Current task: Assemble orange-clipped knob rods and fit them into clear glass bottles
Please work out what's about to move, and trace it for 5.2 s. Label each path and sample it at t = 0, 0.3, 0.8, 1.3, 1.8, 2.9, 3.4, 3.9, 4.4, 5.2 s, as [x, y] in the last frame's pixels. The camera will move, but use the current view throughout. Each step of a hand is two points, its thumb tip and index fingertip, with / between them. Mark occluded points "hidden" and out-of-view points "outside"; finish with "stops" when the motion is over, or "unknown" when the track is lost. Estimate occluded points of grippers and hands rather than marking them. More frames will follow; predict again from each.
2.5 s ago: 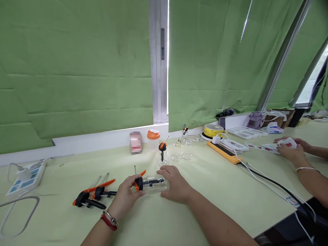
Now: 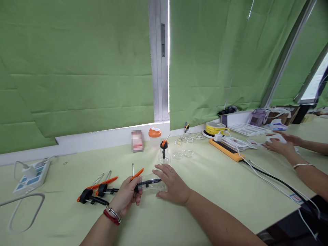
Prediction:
left hand: [143, 174]/[142, 181] [141, 174]/[141, 181] [140, 172]/[141, 183] [140, 171]/[141, 183] [138, 172]/[142, 184] [137, 171]/[139, 185] stops
right hand: [158, 198]/[153, 172] [164, 193]/[161, 165] [164, 193]/[161, 167] [164, 185]/[161, 166] [165, 178]/[163, 161] [167, 182]/[162, 164] [167, 177]/[161, 164] [167, 179]/[161, 166] [167, 173]/[161, 168] [166, 180]/[161, 166]

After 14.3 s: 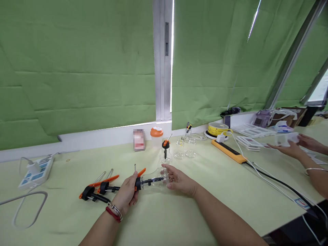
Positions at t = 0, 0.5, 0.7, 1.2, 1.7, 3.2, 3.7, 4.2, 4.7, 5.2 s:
right hand: [168, 187]/[163, 166] [168, 183]/[162, 167] [168, 182]/[162, 167] [168, 180]/[162, 168] [168, 185]/[164, 163] [168, 179]/[162, 167] [168, 181]/[162, 166] [166, 187]/[163, 163] [167, 180]/[162, 167] [167, 188]/[164, 163]

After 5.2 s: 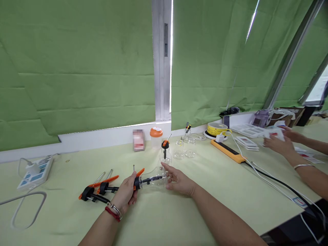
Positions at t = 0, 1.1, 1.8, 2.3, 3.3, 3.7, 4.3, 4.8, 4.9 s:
right hand: [166, 188]/[163, 163] [166, 184]/[163, 163] [166, 183]/[162, 165] stops

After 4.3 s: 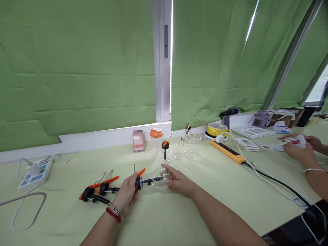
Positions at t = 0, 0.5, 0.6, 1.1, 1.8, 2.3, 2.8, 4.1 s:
black knob rod with orange clip: [142, 182] [142, 183] [142, 183] [142, 183] [142, 183] [141, 182] [148, 174] [148, 150]
clear glass bottle: [156, 179] [156, 179] [156, 179] [156, 179] [156, 179] [155, 179] [158, 180] [148, 159]
black knob rod with orange clip: [106, 188] [106, 188] [106, 188] [106, 188] [106, 188] [106, 188] [106, 188] [118, 185]
left hand: [138, 170]/[140, 184] [138, 170]/[141, 183] [138, 170]/[141, 183] [139, 170]/[141, 183] [138, 171]/[142, 182] [138, 171]/[139, 182] [141, 173]/[142, 178] [123, 180]/[126, 180]
right hand: [166, 182]/[161, 166] [166, 182]/[162, 166] [166, 182]/[162, 166] [166, 182]/[162, 166] [166, 182]/[162, 166] [164, 185]/[163, 163] [158, 194]/[159, 169] [147, 166]/[154, 155]

